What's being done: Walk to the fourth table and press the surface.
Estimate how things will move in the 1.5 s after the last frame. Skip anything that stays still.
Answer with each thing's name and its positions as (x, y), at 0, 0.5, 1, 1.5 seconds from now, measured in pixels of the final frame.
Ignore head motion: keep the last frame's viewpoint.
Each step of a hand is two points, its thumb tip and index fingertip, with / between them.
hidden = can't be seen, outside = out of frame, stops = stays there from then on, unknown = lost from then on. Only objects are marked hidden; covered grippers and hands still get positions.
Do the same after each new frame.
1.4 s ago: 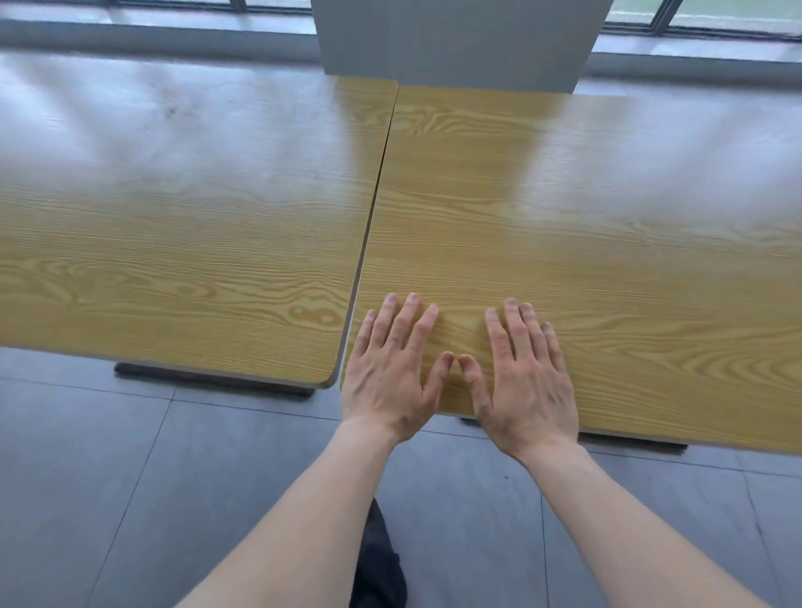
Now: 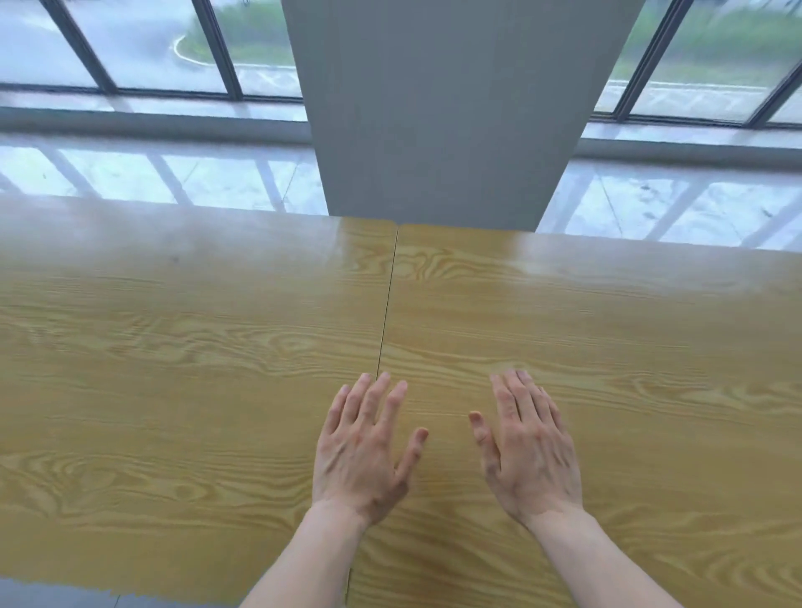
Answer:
left hand: (420, 425)/(403, 386) (447, 272)/(431, 247) (450, 242)/(437, 223) (445, 239)/(434, 233)
right hand: (479, 410)/(497, 379) (489, 263)/(505, 249) (469, 237)/(494, 228) (460, 236)/(494, 237)

